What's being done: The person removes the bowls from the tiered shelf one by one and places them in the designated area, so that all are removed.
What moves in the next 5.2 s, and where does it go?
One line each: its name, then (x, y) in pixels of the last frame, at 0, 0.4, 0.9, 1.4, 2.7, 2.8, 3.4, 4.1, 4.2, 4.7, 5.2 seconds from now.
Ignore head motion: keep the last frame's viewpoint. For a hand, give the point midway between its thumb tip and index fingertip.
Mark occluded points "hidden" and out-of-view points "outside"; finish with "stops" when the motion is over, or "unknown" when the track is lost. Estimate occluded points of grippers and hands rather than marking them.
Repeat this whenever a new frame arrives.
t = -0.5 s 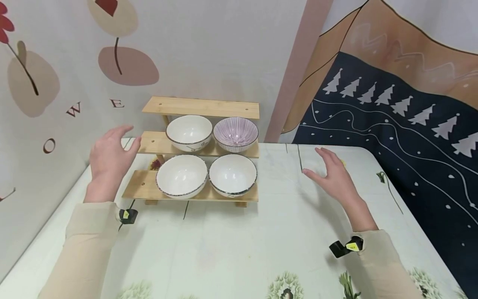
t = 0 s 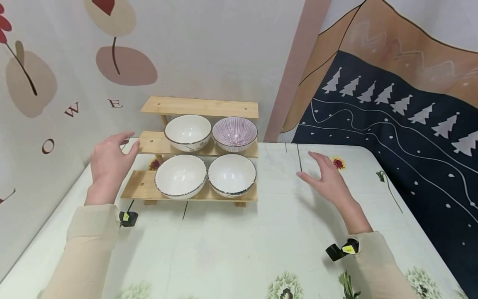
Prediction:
right hand: (298, 162) (294, 165) (287, 166) (280, 168) (257, 175) (255, 176) (245, 177) (237, 176) (237, 175) (233, 175) (232, 174)

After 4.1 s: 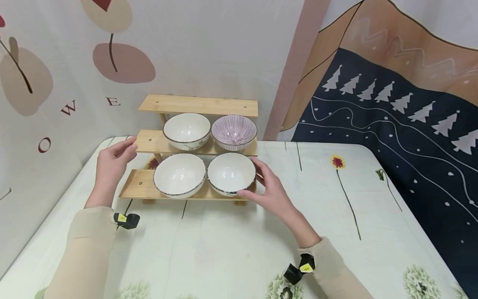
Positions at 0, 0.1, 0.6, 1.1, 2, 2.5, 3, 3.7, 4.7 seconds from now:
white bowl with dark rim: (232, 174) (232, 174) (232, 174) (231, 174) (235, 175) (241, 175) (249, 175) (259, 173) (272, 168)
right hand: (237, 175) (236, 174) (233, 174) (232, 173) (234, 174) (242, 174) (250, 174) (260, 173) (273, 167)

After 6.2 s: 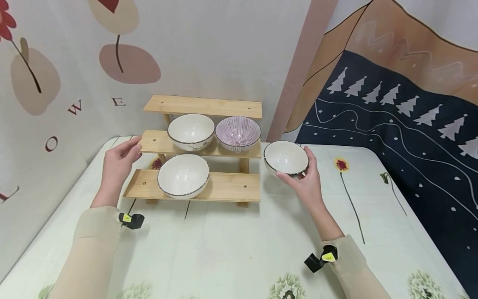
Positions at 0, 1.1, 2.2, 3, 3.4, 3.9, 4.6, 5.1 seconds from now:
right hand: (286, 159) (285, 155) (283, 160) (285, 163) (285, 164) (285, 165) (292, 168) (296, 172)

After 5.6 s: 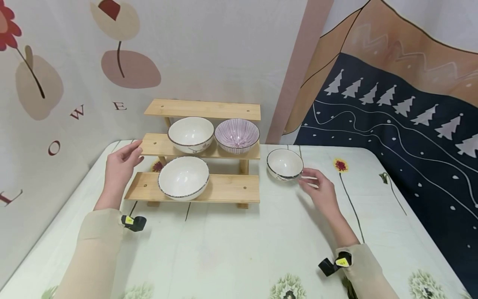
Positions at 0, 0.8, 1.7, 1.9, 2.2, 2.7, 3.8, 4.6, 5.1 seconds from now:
right hand: (295, 176) (292, 179) (283, 180) (281, 180) (277, 179) (269, 178) (246, 179) (222, 180) (212, 179)

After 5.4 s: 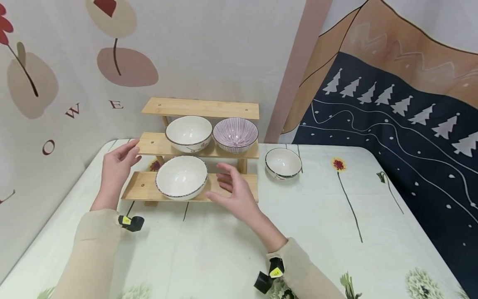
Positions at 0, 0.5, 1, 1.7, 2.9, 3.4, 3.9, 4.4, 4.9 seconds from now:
white bowl with dark rim: (181, 178) (181, 178) (181, 178) (182, 178) (182, 179) (186, 181) (194, 183) (207, 183) (219, 184)
right hand: (205, 178) (196, 176) (189, 175) (184, 176) (181, 177) (183, 180) (193, 182) (205, 183) (219, 183)

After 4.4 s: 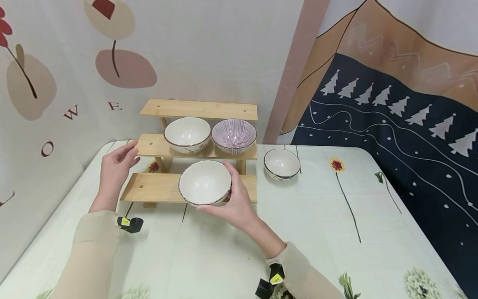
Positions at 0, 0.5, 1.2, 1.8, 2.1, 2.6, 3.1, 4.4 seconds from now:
white bowl with dark rim: (205, 184) (218, 184) (244, 181) (261, 176) (268, 174) (282, 169) (296, 164) (314, 160)
right hand: (204, 183) (218, 183) (244, 181) (261, 177) (269, 174) (283, 170) (296, 165) (314, 161)

